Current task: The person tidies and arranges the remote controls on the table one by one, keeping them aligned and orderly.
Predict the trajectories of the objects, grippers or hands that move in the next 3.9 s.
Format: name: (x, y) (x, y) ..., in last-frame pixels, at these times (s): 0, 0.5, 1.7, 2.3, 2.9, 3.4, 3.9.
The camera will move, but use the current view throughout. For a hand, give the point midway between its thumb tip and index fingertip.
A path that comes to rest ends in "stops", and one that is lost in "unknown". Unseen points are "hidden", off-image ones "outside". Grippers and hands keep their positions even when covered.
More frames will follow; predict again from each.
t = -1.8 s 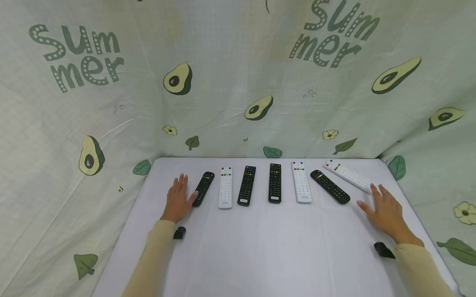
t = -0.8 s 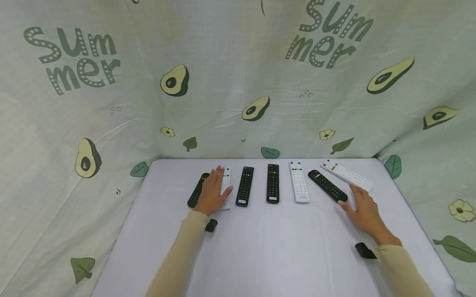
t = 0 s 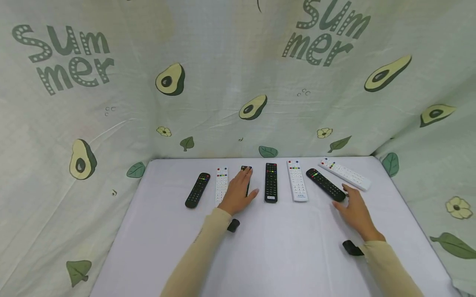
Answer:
black remote control with rounded ends: (326, 185) (326, 185) (329, 189) (335, 197) (340, 206) (342, 212) (340, 214)
left hand: (256, 181) (273, 183) (303, 189) (317, 196) (326, 202) (331, 207) (331, 211)
right hand: (343, 196) (342, 195) (344, 201) (351, 210) (357, 218) (360, 224) (358, 226)

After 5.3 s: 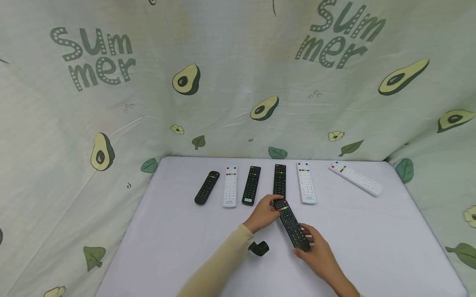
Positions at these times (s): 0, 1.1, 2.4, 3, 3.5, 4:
black remote control with rounded ends: (292, 225) (258, 235) (228, 238) (219, 238) stops
left hand: (284, 208) (255, 218) (224, 223) (218, 224) stops
right hand: (299, 241) (267, 253) (234, 255) (225, 256) (221, 256) (218, 256)

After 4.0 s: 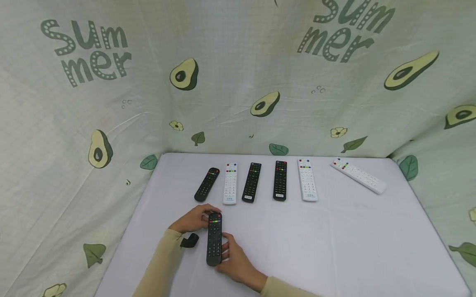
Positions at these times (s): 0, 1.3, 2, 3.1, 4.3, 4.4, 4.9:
left hand: (215, 222) (212, 223) (211, 212) (257, 201) (305, 204) (308, 205) (324, 209)
right hand: (218, 254) (219, 257) (228, 249) (310, 221) (387, 199) (391, 197) (398, 193)

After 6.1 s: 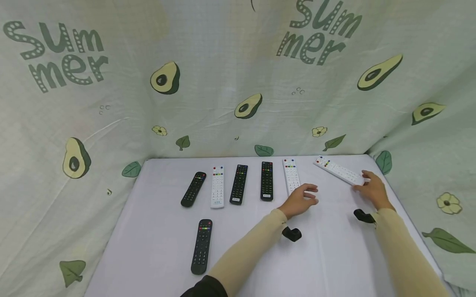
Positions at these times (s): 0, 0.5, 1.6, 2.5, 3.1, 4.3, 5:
long white remote control: (339, 172) (339, 172) (341, 180) (342, 185) (342, 188) (324, 187) (301, 192)
left hand: (322, 196) (323, 188) (325, 180) (324, 182) (325, 183) (305, 177) (280, 180)
right hand: (367, 182) (365, 183) (367, 191) (369, 197) (370, 201) (349, 201) (321, 207)

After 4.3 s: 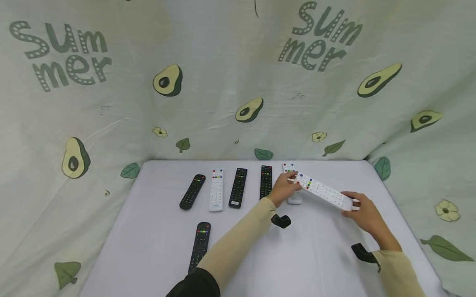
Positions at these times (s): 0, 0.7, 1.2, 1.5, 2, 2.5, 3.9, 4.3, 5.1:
long white remote control: (324, 191) (300, 196) (281, 204) (272, 210) (258, 220) (248, 231) (231, 250) (227, 253) (224, 251)
left hand: (304, 181) (279, 184) (262, 190) (253, 196) (242, 203) (234, 210) (224, 226) stops
right hand: (348, 206) (320, 212) (299, 222) (288, 229) (273, 241) (261, 251) (241, 270) (236, 273) (231, 272)

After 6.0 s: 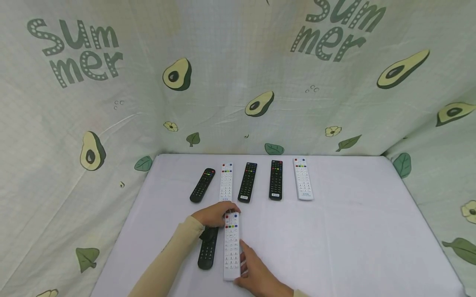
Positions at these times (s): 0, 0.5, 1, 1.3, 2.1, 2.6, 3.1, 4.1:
left hand: (233, 223) (232, 223) (231, 223) (231, 222) (257, 203) (274, 197) (287, 195) (297, 187)
right hand: (237, 266) (237, 267) (240, 268) (246, 266) (287, 225) (310, 209) (321, 200) (312, 195)

